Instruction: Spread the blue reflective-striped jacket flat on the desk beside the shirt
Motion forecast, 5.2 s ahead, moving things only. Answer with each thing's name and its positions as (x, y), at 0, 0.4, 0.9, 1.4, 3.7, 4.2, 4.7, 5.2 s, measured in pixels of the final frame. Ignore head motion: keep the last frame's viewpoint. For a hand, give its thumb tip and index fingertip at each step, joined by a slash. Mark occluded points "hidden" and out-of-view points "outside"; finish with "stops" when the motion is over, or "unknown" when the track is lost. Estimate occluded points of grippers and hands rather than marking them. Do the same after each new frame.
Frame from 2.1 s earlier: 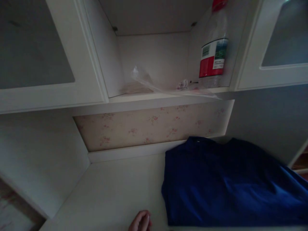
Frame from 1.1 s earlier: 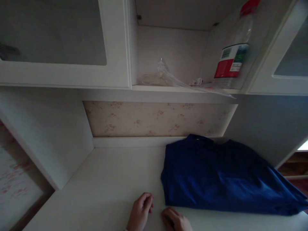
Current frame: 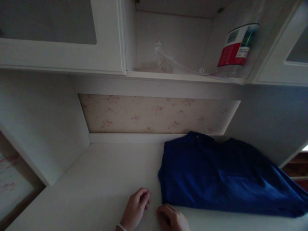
blue jacket with reflective stripes: (221, 175) (221, 175) (216, 184) (168, 208) (104, 220) (107, 222) (105, 212) (117, 208)
left hand: (150, 192)/(151, 196) (161, 190)/(160, 188) (157, 204)/(155, 195) (94, 204)/(94, 200) (100, 220)/(102, 204) (99, 223)/(93, 206) unknown
right hand: (161, 216)/(157, 217) outside/(157, 230) unknown

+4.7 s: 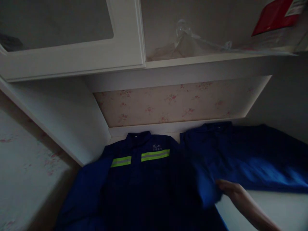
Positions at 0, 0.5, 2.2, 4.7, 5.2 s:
blue jacket with reflective stripes: (140, 191) (147, 188) (225, 199) stops
blue jacket with reflective stripes: (238, 157) (238, 157) (209, 186) (144, 190) (141, 195)
right hand: (219, 187)/(211, 186) (229, 169)/(225, 159) (246, 167)/(254, 162) unknown

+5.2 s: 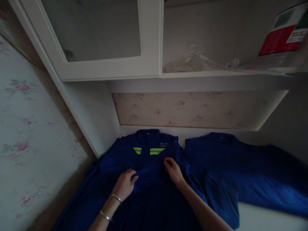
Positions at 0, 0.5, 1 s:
blue jacket with reflective stripes: (144, 187) (142, 186) (146, 175)
left hand: (134, 174)/(135, 173) (103, 188)/(100, 181) (160, 181)/(157, 174)
right hand: (166, 161)/(163, 161) (153, 177)/(153, 172) (225, 207)/(219, 204)

